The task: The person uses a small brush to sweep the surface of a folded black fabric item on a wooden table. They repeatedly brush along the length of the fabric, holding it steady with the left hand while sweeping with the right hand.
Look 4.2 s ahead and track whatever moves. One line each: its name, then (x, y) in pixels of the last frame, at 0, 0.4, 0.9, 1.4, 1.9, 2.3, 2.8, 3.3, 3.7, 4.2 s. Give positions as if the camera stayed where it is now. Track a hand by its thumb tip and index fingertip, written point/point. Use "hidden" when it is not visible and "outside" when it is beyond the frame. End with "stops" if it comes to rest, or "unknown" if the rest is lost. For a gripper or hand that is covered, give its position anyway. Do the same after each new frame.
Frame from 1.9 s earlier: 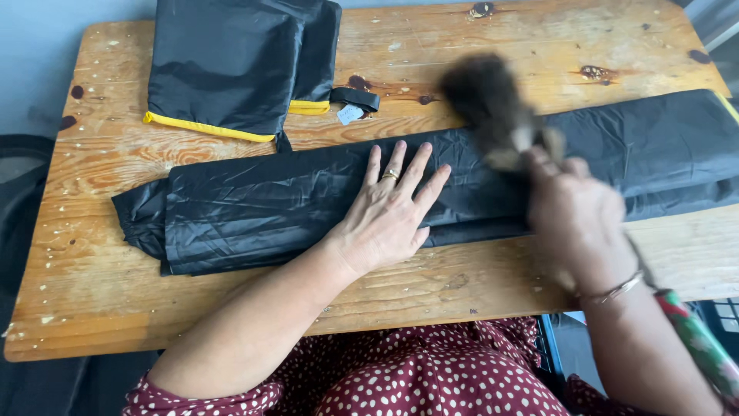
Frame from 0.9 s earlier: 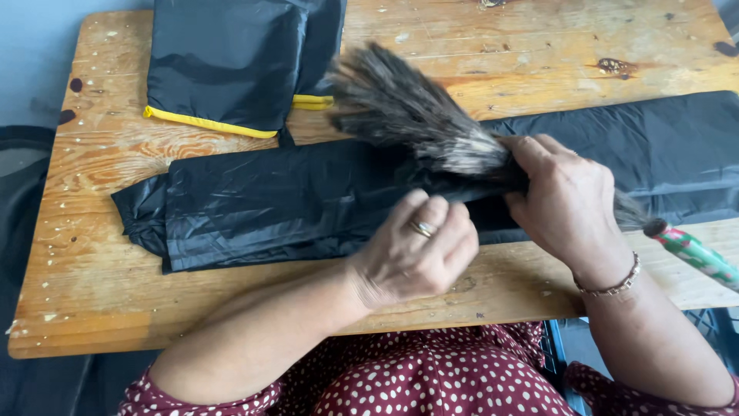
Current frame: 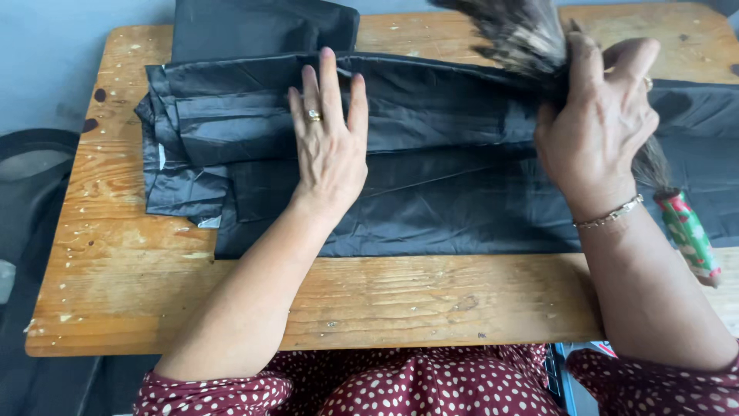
feather duster with green floral handle: (595, 116) (608, 109) (601, 133) (520, 174) (594, 145) (502, 184) (483, 190) (473, 193) (537, 153) (532, 151)
long folded black fabric: (445, 156) (443, 154) (447, 155) (461, 153) (445, 155) stops
left hand: (341, 120)/(357, 78) (414, 165)/(385, 137) (382, 138)/(376, 124) (376, 123)/(375, 139) (374, 130)/(359, 131) (373, 137)/(356, 116) (364, 135)/(346, 98) (370, 120)/(323, 71) (373, 121)/(326, 72) (377, 127)/(328, 86)
right hand: (555, 109)/(576, 40) (545, 92)/(608, 40) (565, 115)/(575, 85) (491, 166)/(481, 138) (579, 139)/(577, 123) (464, 171)/(451, 154) (439, 180)/(423, 154) (428, 187)/(408, 164) (509, 135)/(504, 121) (503, 136)/(495, 115)

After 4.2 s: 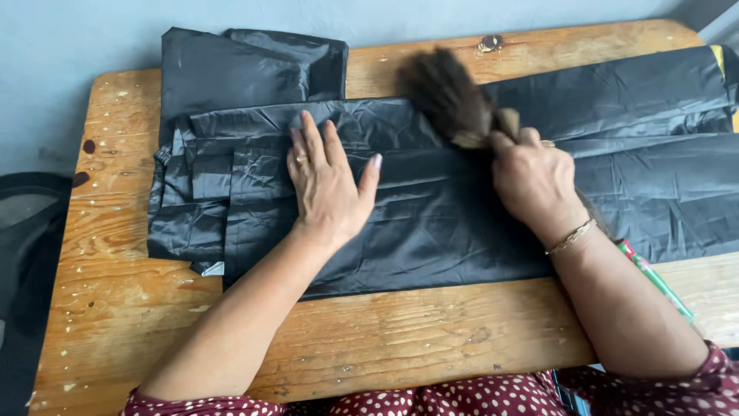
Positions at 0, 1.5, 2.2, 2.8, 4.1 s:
feather duster with green floral handle: (531, 173) (498, 155) (468, 136) (389, 158) (456, 222)
left hand: (379, 162)/(327, 125) (426, 226)/(400, 175) (426, 228)/(398, 177) (427, 230)/(402, 189) (349, 134)/(310, 108)
right hand: (502, 160)/(493, 139) (456, 157)/(434, 137) (418, 146)/(396, 129) (341, 171)/(314, 167) (417, 212)/(404, 194)

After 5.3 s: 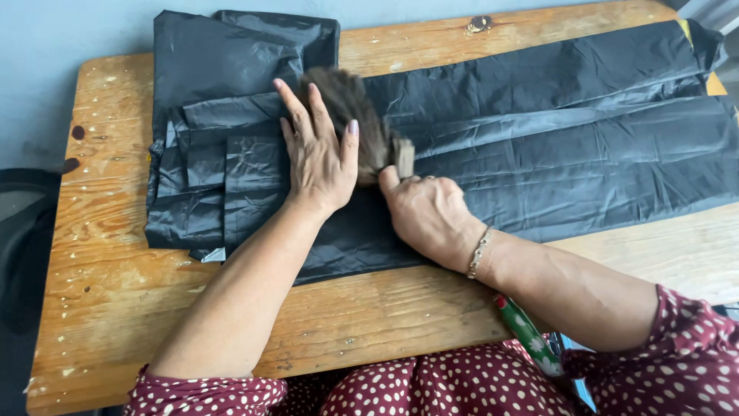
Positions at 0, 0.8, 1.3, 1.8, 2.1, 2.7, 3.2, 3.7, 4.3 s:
feather duster with green floral handle: (427, 214) (555, 196) (557, 190) (494, 222) (572, 184) (523, 189) (537, 191) (563, 191) (511, 204)
left hand: (353, 122)/(310, 86) (369, 143)/(343, 106) (368, 146)/(342, 108) (366, 148)/(340, 111) (366, 146)/(340, 111) (362, 148)/(337, 111) (366, 162)/(356, 114) (463, 165)/(432, 121) (449, 173)/(419, 125)
right hand: (405, 194)/(394, 183) (558, 148)/(574, 134) (547, 151)/(547, 150) (475, 200)/(473, 192) (560, 146)/(562, 144) (522, 153)/(520, 140) (526, 157)/(527, 134) (550, 153)/(553, 140) (490, 168)/(488, 132)

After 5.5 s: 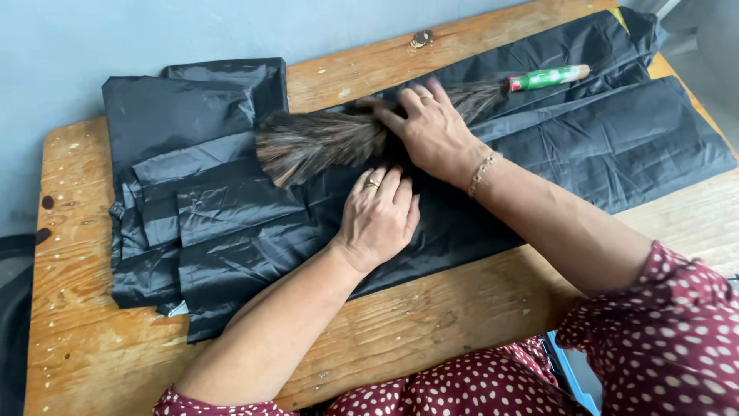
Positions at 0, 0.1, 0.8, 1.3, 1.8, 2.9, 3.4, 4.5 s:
feather duster with green floral handle: (418, 118) (388, 152) stops
long folded black fabric: (418, 179) (418, 177) (411, 180) (396, 221) (385, 214) stops
left hand: (417, 196)/(410, 175) (416, 197)/(410, 181) (427, 233)/(407, 176) (401, 271)/(384, 217) (415, 271)/(406, 214) (411, 274)/(400, 216) (397, 278)/(393, 225) (403, 244)/(407, 209)
right hand: (396, 130)/(377, 107) (387, 152)/(388, 89) (496, 180)/(506, 132) (430, 287)/(441, 216) (445, 283)/(440, 222) (519, 212)/(541, 160) (508, 232)/(519, 174) (440, 248)/(437, 188)

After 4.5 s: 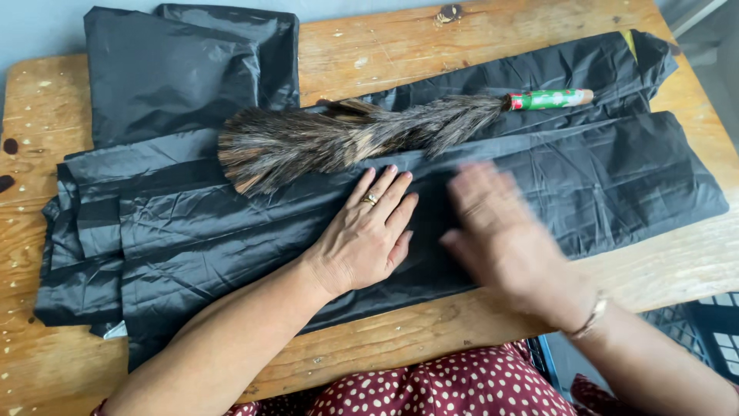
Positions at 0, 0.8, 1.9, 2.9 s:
right hand: (447, 242)/(453, 180) (415, 293)/(405, 227) (478, 225)/(490, 163) (471, 175)/(486, 137)

